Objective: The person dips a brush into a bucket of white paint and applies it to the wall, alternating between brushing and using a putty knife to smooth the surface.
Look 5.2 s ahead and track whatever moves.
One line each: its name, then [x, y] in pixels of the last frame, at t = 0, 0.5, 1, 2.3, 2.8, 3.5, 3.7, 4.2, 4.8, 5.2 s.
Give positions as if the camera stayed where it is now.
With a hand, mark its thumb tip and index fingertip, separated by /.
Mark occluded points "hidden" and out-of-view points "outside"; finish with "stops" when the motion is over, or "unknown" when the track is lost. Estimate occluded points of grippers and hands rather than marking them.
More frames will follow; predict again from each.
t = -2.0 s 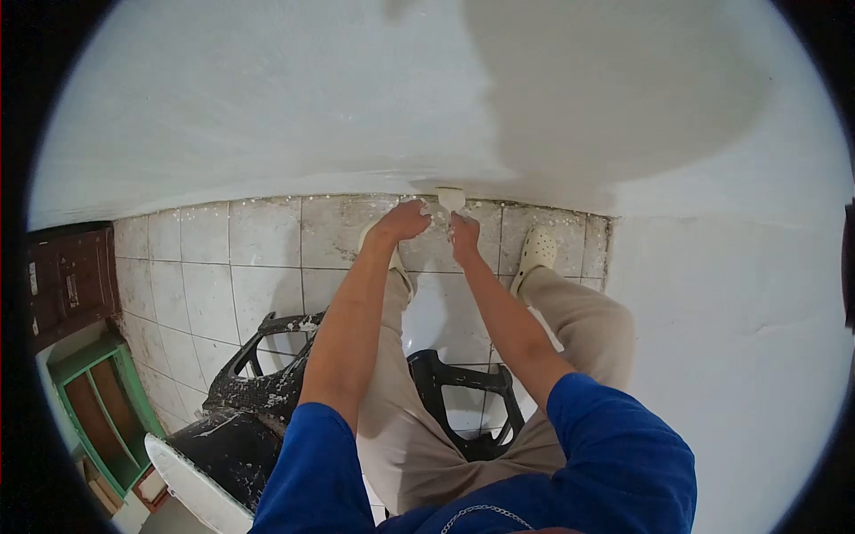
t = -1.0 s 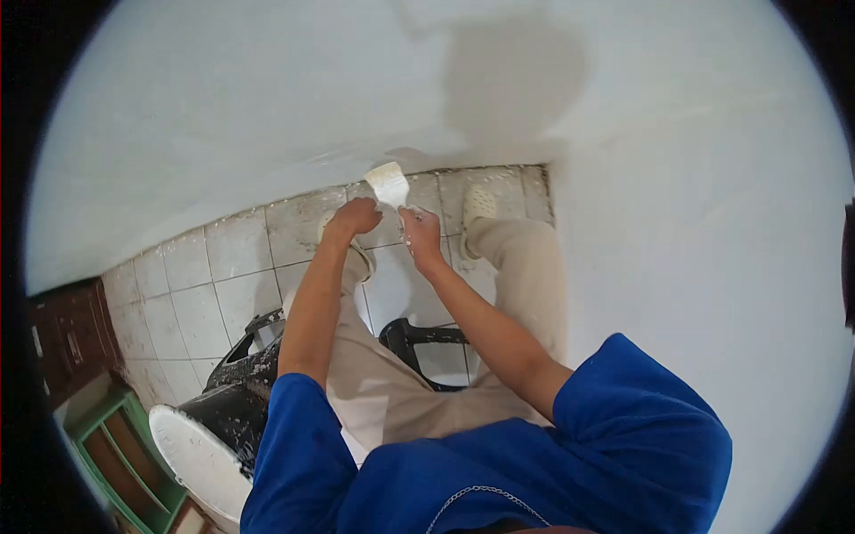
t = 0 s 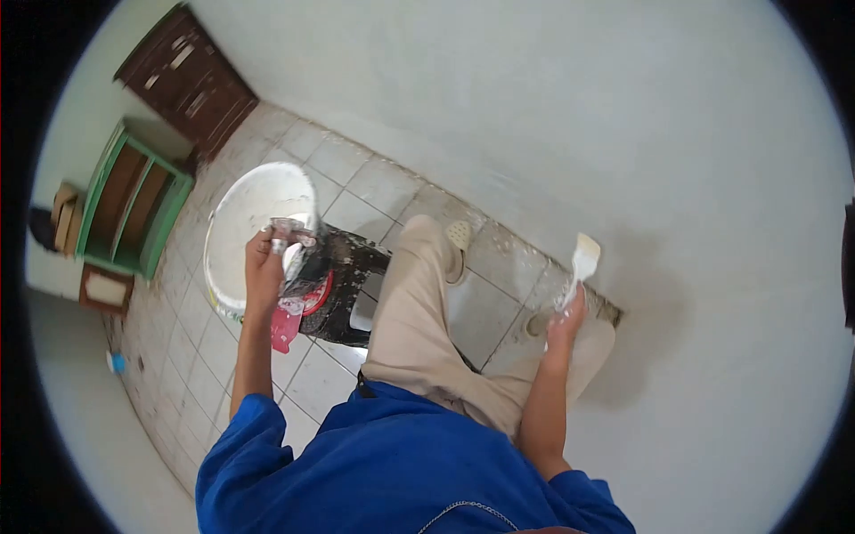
white paint brush: [584, 263] [515, 211] [308, 188] [298, 223] [319, 208] [303, 205] [318, 215] [308, 222] [317, 219] [446, 202]
left hand: [283, 230]/[300, 234] [230, 267]/[199, 260] [230, 274]/[200, 269] [233, 276]/[201, 266] [236, 278]/[207, 267] [238, 278]/[212, 267] [238, 277]/[213, 267] [239, 275]/[215, 266] [238, 275]/[216, 266] [238, 271]/[218, 259]
right hand: [574, 286]/[571, 285] [519, 245]/[523, 241] [316, 208]/[324, 192] [324, 236]/[314, 214] [341, 231]/[340, 214] [319, 230]/[327, 228] [332, 237]/[337, 233] [326, 243]/[332, 235] [326, 241]/[335, 241] [458, 216]/[439, 232]

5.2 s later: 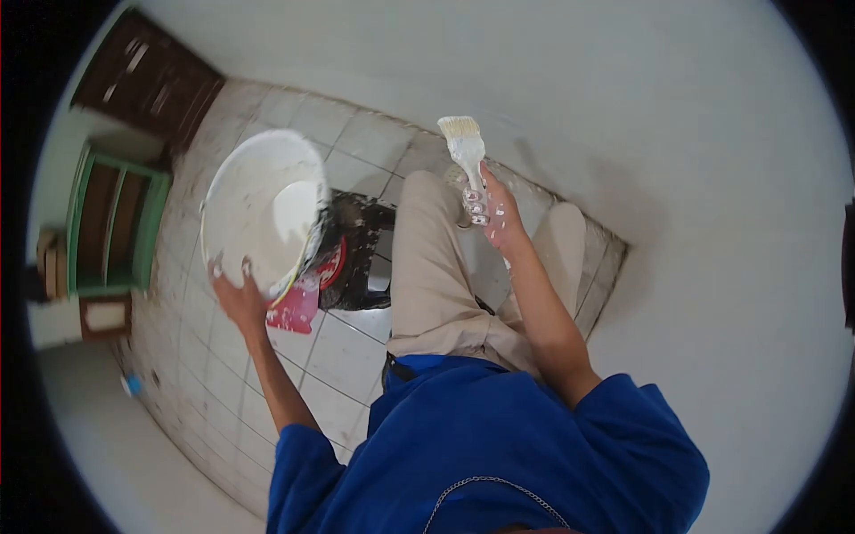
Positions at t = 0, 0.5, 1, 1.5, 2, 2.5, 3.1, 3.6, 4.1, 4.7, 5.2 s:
white paint brush: [466, 150] [530, 198] [544, 210] [540, 206] [536, 148] [260, 232] [293, 246] [293, 246] hidden hidden hidden
paint bucket with yellow handle: [269, 216] [264, 216] [264, 216] [264, 216] [264, 216] [264, 216] [264, 216] [285, 202] [270, 194] [260, 185] [242, 197]
paint-splattered black stool: [358, 254] [358, 254] [358, 254] [358, 254] [358, 254] [358, 254] [358, 254] [352, 271] [346, 258] [344, 250] [326, 233]
flat red plastic scraper: [294, 308] [294, 308] [294, 308] [294, 308] [294, 308] [294, 308] [294, 308] [280, 306] [268, 290] [261, 279] [264, 274]
left hand: [245, 261]/[220, 254] [379, 181]/[362, 155] [521, 183]/[515, 168] [528, 181]/[522, 171] [437, 181]/[435, 169] [274, 281]/[272, 270] [292, 319]/[300, 309] [318, 288]/[302, 295] [306, 281]/[288, 283] [298, 277]/[281, 276] [410, 260]/[403, 244]
right hand: [484, 163]/[464, 182] [528, 206]/[520, 218] [538, 219]/[533, 225] [533, 211]/[528, 215] [526, 167]/[518, 169] [262, 219]/[262, 211] [278, 154]/[283, 147] [347, 195]/[346, 198] [337, 213]/[335, 196] [332, 211]/[332, 195] [547, 224]/[542, 221]

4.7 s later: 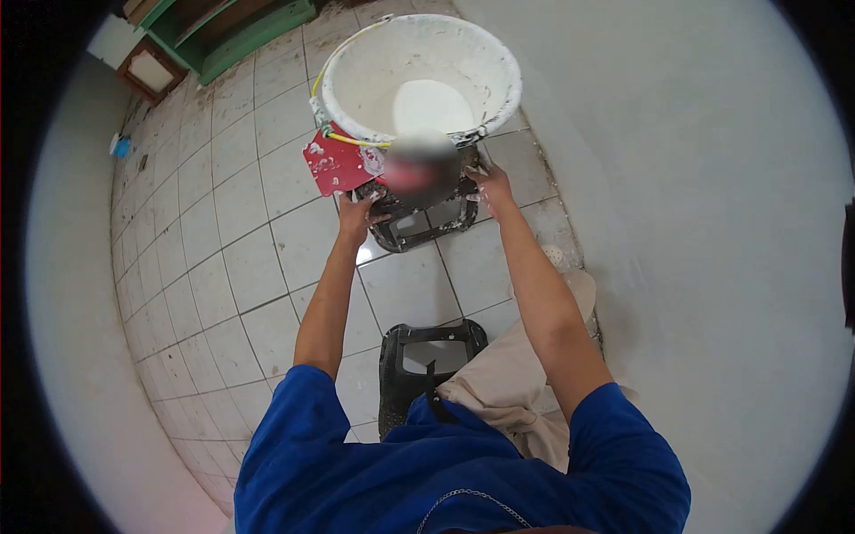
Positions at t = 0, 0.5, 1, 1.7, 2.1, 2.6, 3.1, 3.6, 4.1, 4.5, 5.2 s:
white paint brush: hidden hidden hidden hidden hidden hidden hidden [385, 87] [457, 61] [424, 59] [456, 50]
paint bucket with yellow handle: [421, 84] [398, 73] stops
paint-splattered black stool: [425, 212] [418, 186] stops
black plastic stool: [427, 363] [427, 363] [508, 373] [526, 309] [527, 330] [414, 265] stops
flat red plastic scraper: [337, 163] [308, 129] stops
left hand: [376, 195]/[358, 179] [529, 277]/[533, 257] [612, 374]/[606, 360] [598, 298]/[597, 283] [607, 294]/[610, 290] [649, 272]/[660, 269] [417, 9]/[415, 6] [377, 48]/[371, 43] [384, 52]/[379, 45] [385, 56]/[373, 51] [380, 54]/[370, 50]
right hand: [467, 168]/[473, 155] [630, 338]/[626, 332] [487, 387]/[480, 379] [524, 289]/[520, 309] [525, 297]/[522, 315] [602, 313]/[595, 311] [640, 149]/[633, 152] [390, 88]/[402, 88] [412, 86]/[412, 79] [464, 76]/[465, 69] [486, 75]/[488, 59]

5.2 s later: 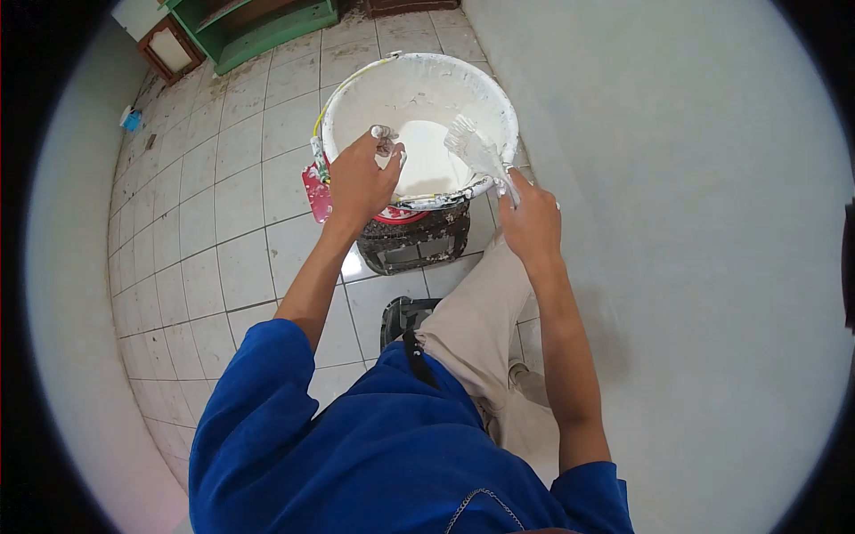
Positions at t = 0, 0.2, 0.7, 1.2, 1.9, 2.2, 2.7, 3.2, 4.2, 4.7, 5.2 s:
white paint brush: [480, 154] [481, 151] [482, 151] [483, 151] [488, 147] [495, 152] [493, 148] [488, 153] [507, 154] [490, 156] [506, 158]
right hand: [505, 195]/[511, 170] [504, 198]/[509, 173] [506, 196]/[511, 172] [504, 195]/[510, 173] [519, 193]/[520, 169] [515, 197]/[515, 170] [505, 189]/[513, 179] [505, 194]/[513, 184] [517, 186]/[522, 180] [507, 193]/[514, 188] [518, 195]/[523, 190]

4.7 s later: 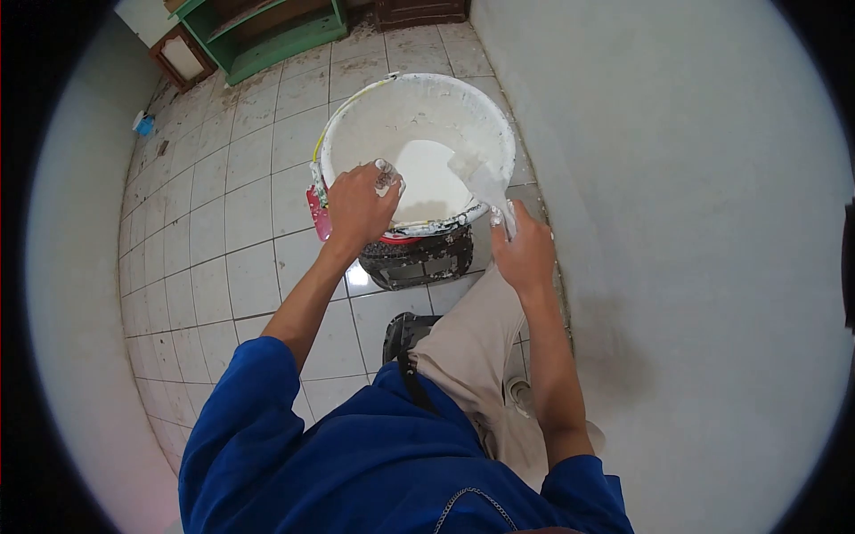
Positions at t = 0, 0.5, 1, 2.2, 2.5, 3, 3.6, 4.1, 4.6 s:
white paint brush: [482, 183] [498, 185] [508, 183] [614, 369] [590, 357] [568, 351] [568, 354] [581, 354] [563, 350]
left hand: [397, 181]/[384, 180] [399, 182]/[386, 180] [398, 182]/[385, 178] [610, 344]/[613, 338] [594, 327]/[590, 313] [590, 343]/[591, 329] [590, 366]/[590, 353] [595, 370]/[597, 356] [595, 372]/[595, 357]
right hand: [499, 221]/[506, 215] [510, 222]/[516, 217] [514, 215]/[516, 215] [602, 379]/[598, 374] [584, 366]/[576, 361] [563, 354]/[557, 351] [563, 356]/[558, 355] [572, 355]/[569, 353] [548, 353]/[547, 353]

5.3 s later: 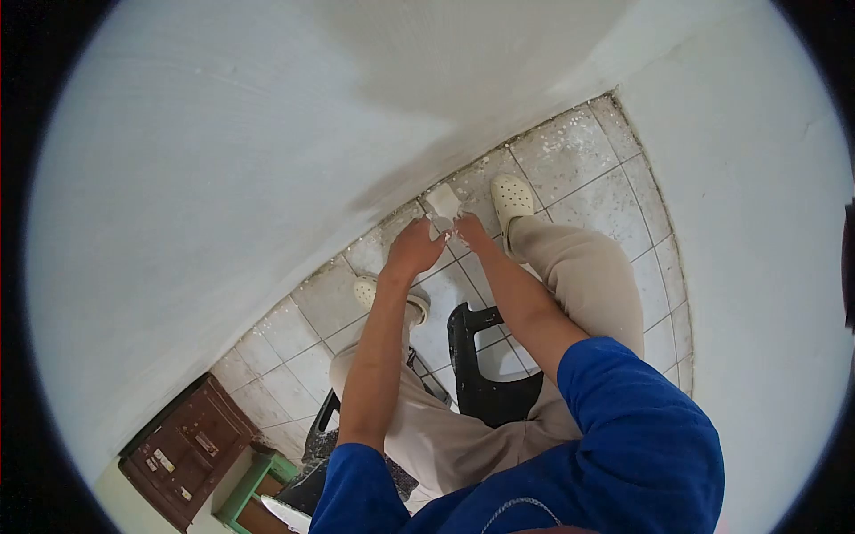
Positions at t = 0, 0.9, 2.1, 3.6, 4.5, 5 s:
white paint brush: [445, 204] [430, 199] [435, 207] [445, 198] [432, 193] [416, 211]
left hand: [447, 232]/[428, 222] [432, 231]/[417, 216] [427, 248]/[408, 235] [418, 246]/[399, 229] [421, 246]/[407, 231] [413, 264]/[398, 241]
right hand: [452, 221]/[450, 224] [443, 223]/[442, 226] [448, 227]/[454, 220] [450, 210]/[450, 216] [440, 202]/[441, 206] [437, 222]/[436, 225]

